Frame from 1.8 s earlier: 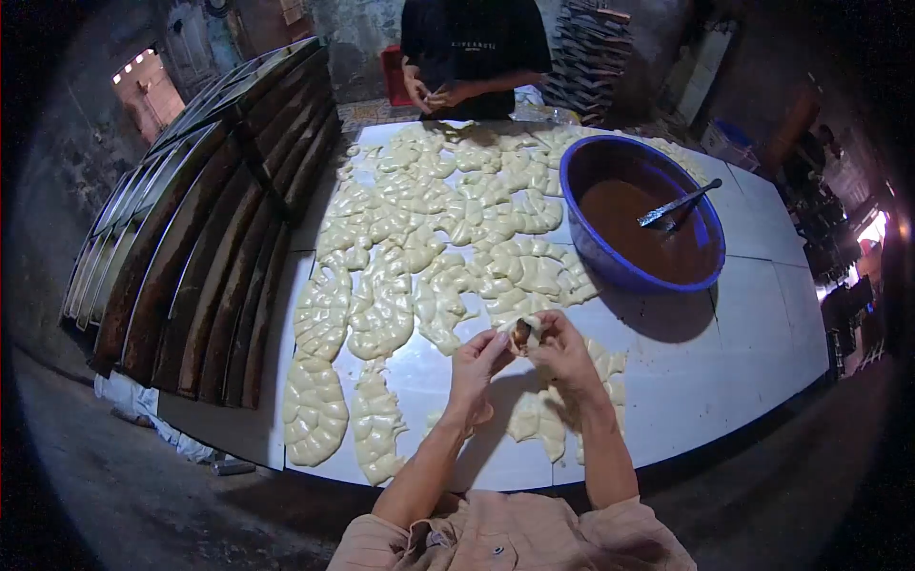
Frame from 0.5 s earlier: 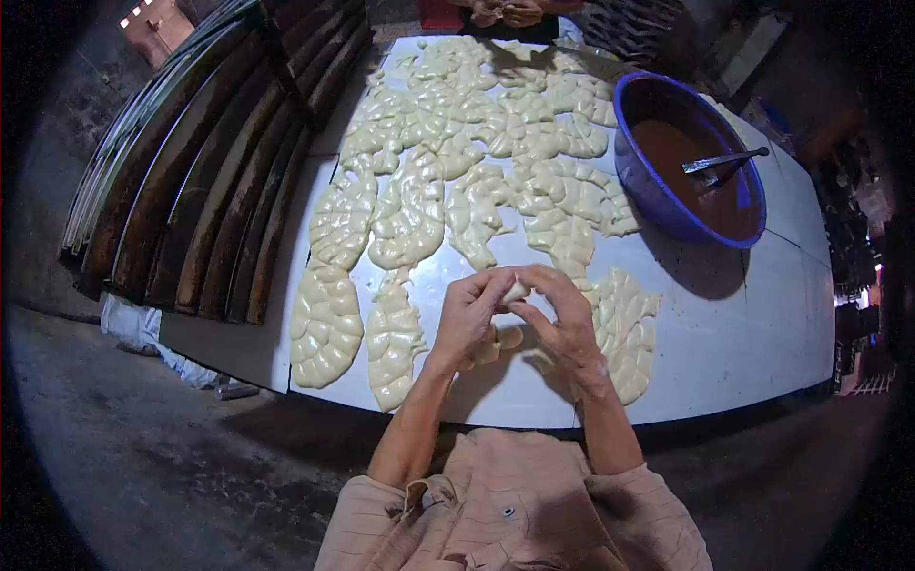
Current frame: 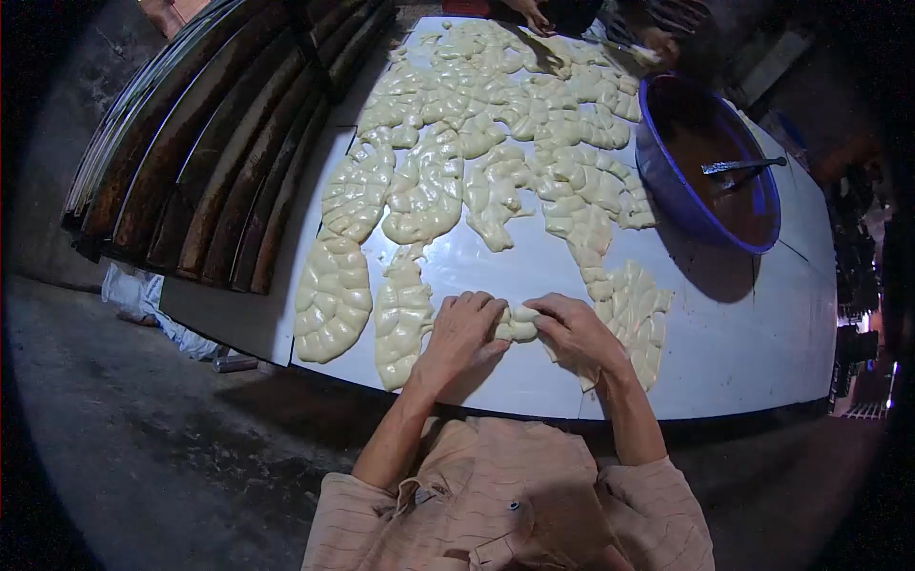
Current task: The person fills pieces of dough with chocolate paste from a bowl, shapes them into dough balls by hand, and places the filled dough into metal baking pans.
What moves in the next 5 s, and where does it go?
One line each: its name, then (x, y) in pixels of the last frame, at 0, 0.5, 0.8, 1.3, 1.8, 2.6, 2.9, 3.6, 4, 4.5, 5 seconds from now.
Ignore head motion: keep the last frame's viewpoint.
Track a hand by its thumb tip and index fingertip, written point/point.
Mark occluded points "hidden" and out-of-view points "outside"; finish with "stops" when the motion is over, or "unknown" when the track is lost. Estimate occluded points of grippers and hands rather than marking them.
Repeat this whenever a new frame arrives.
chocolate-filled dough piece: hidden hidden (573, 336) (603, 358) (603, 358) (641, 382) (603, 348) (666, 306) (708, 199) (721, 195) (607, 251)
left hand: (503, 346)/(504, 305) (505, 363)/(499, 281) (500, 339)/(494, 283) (573, 355)/(589, 337) (583, 360)/(597, 334) (588, 388)/(608, 342) (600, 359)/(596, 332) (688, 337)/(665, 251) (607, 303)/(599, 266) (648, 284)/(643, 268) (585, 242)/(592, 244)
right hand: (539, 322)/(530, 306) (524, 336)/(522, 300) (587, 339)/(592, 312) (617, 362)/(614, 349) (606, 366)/(608, 357) (646, 395)/(642, 367) (608, 350)/(604, 333) (700, 297)/(686, 281) (708, 192)/(706, 188) (722, 175)/(717, 178) (616, 262)/(623, 237)

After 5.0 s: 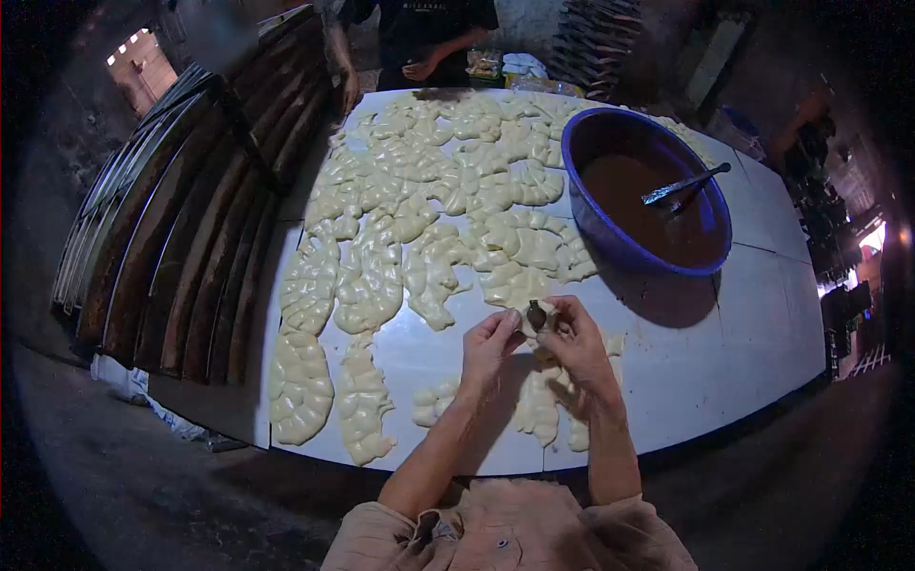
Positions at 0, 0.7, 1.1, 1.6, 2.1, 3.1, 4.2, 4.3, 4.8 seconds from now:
chocolate-filled dough piece: (535, 318) (495, 328) (495, 353) (488, 387) hidden hidden hidden hidden hidden
chocolate-filled dough piece: hidden hidden hidden (437, 316) (437, 316) (454, 302) (531, 333) (534, 330) (647, 227)
left hand: (513, 313)/(523, 312) (492, 324)/(498, 317) (500, 353)/(505, 341) (474, 380)/(473, 360) (440, 365)/(434, 344) (446, 314)/(453, 282) (509, 337)/(476, 289) (533, 337)/(489, 277) (532, 347)/(512, 306)
right hand: (542, 329)/(547, 303) (500, 353)/(501, 327) (504, 350)/(512, 335) (499, 394)/(503, 377) (469, 342)/(478, 329) (452, 307)/(460, 291) (523, 338)/(530, 322) (534, 341)/(536, 324) (648, 215)/(644, 219)

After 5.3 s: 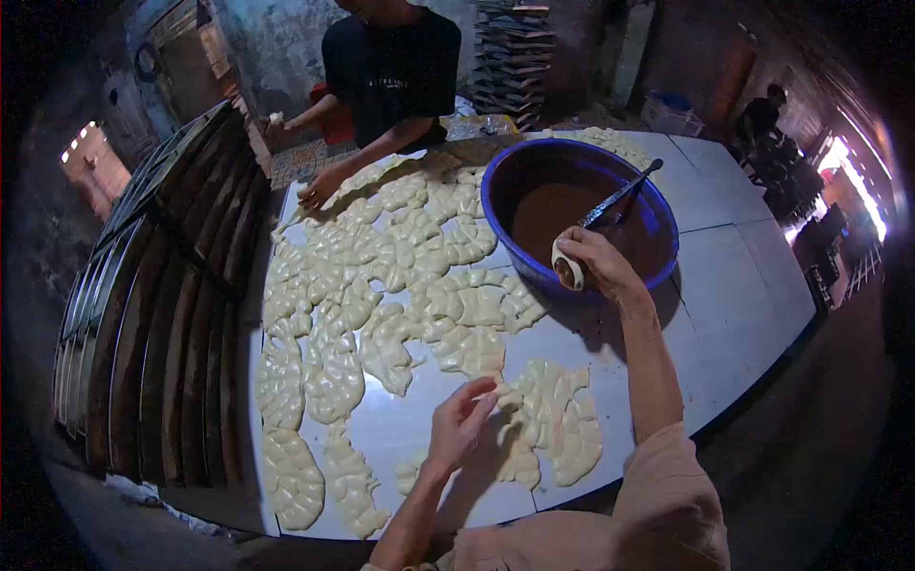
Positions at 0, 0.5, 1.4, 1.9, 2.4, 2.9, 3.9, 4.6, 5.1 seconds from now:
chocolate-filled dough piece: (568, 266) (455, 388) (437, 401) (437, 427) (452, 443) hidden hidden hidden hidden
cluster of filled dough balls: (410, 473) (410, 473) (410, 473) (410, 473) (410, 473) (402, 486) (397, 493) hidden (36, 312)
left hand: (492, 396)/(491, 379) (434, 388)/(445, 382) (427, 407)/(434, 395) (427, 418)/(435, 409) (458, 468)/(437, 426) (424, 503)/(391, 452) (410, 489)/(402, 471) unknown
right hand: (558, 243)/(558, 250) (460, 400)/(458, 373) (434, 417)/(437, 398) (436, 434)/(439, 422) (459, 438)/(453, 433) (451, 488)/(423, 440) (423, 484)/(422, 459) (54, 418)/(45, 399) (44, 310)/(43, 301)

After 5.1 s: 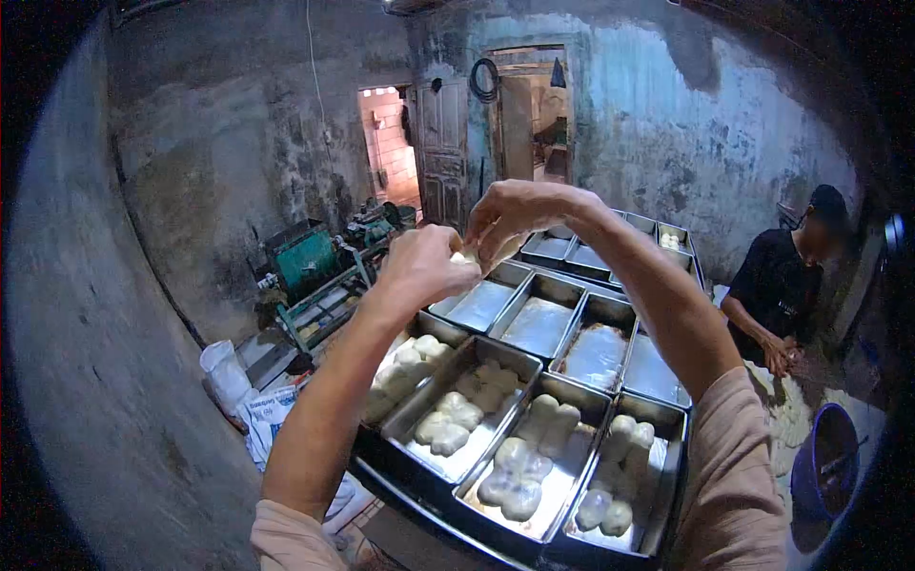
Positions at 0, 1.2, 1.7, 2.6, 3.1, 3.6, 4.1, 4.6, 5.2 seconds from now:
cluster of filled dough balls: (476, 257) (478, 298) (486, 295) stops
left hand: (475, 279)/(455, 256) (458, 316)/(456, 287) (463, 316)/(462, 298) outside outside (684, 564)/(679, 558) outside/(692, 564) (671, 567)/(681, 558) outside/(694, 566)
right hand: (490, 270)/(474, 249) (489, 277)/(479, 273) (541, 247)/(533, 243) (751, 555)/(750, 555) (732, 565)/(728, 566) (687, 570)/(696, 566) outside/(708, 564) outside outside

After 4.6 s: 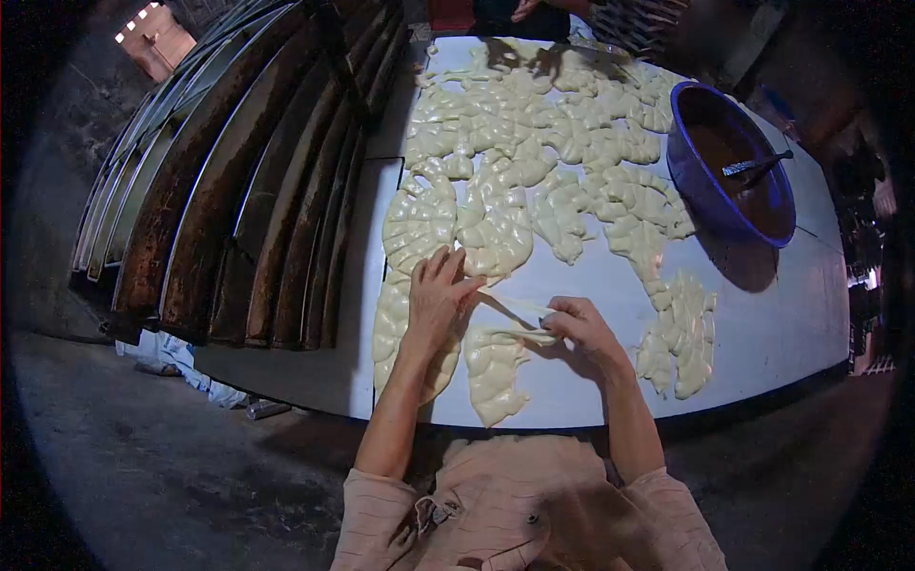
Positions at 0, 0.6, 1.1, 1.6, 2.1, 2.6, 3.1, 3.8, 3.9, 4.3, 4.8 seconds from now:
chocolate-filled dough piece: (535, 317) (525, 315) (554, 324) (531, 307) (541, 316) (570, 300) (639, 286) (728, 198) (721, 209) (749, 197) (650, 249)
left hand: (474, 295)/(481, 281) (508, 307)/(512, 291) (468, 315)/(475, 269) (526, 325)/(517, 300) (526, 333)/(521, 331) (571, 319)/(552, 280) (650, 283)/(609, 222) (652, 277)/(643, 257) (649, 282)/(642, 265) (699, 253)/(695, 250) (634, 248)/(632, 247)
right hand: (547, 319)/(545, 328) (535, 310)/(536, 315) (548, 334)/(557, 315) (536, 313)/(526, 310) (542, 330)/(538, 323) (579, 303)/(570, 290) (639, 285)/(643, 274) (729, 201)/(728, 202) (721, 213)/(719, 214) (753, 181)/(746, 181) (661, 265)/(667, 239)

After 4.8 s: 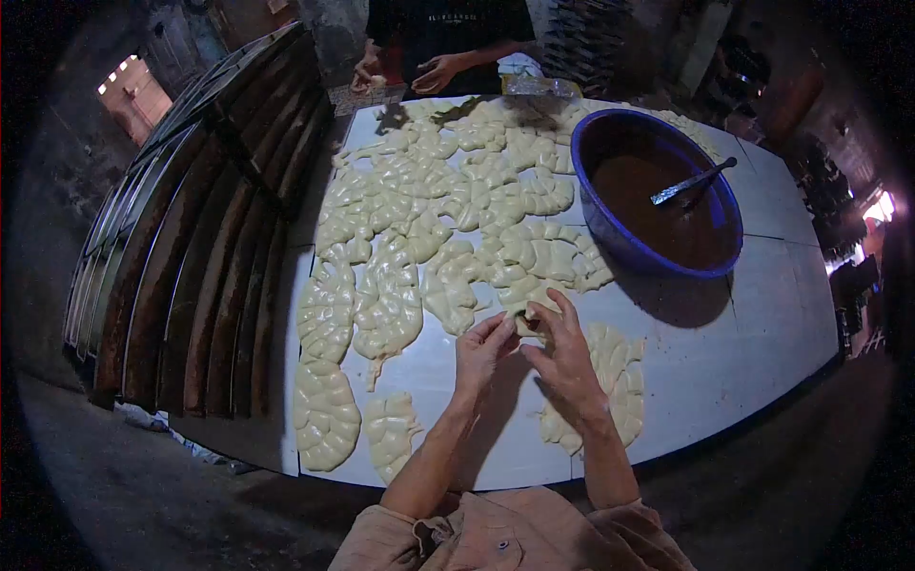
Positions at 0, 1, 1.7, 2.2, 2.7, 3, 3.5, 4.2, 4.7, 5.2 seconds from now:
chocolate-filled dough piece: (525, 320) (457, 362) (460, 394) (474, 383) (457, 392) (446, 398) (446, 398) hidden hidden hidden
plain dough piece: (389, 411) (389, 411) (389, 411) (389, 411) (389, 411) (380, 409) (392, 418) (412, 408) (414, 413) (422, 417)
left hand: (507, 320)/(512, 316) (454, 355)/(466, 346) (406, 368)/(396, 345) (365, 408)/(359, 389) (362, 411)/(352, 384) (379, 420)/(370, 376) (383, 418)/(380, 410) (409, 431)/(401, 404) (406, 427)/(402, 404) (408, 425)/(409, 407)
right hand: (531, 337)/(537, 309) (459, 362)/(471, 346) (467, 386)/(469, 377) (480, 386)/(479, 369) (430, 402)/(432, 375) (386, 413)/(386, 396) (396, 426)/(403, 416) (414, 422)/(411, 401) (406, 424)/(407, 410) (412, 427)/(417, 419)

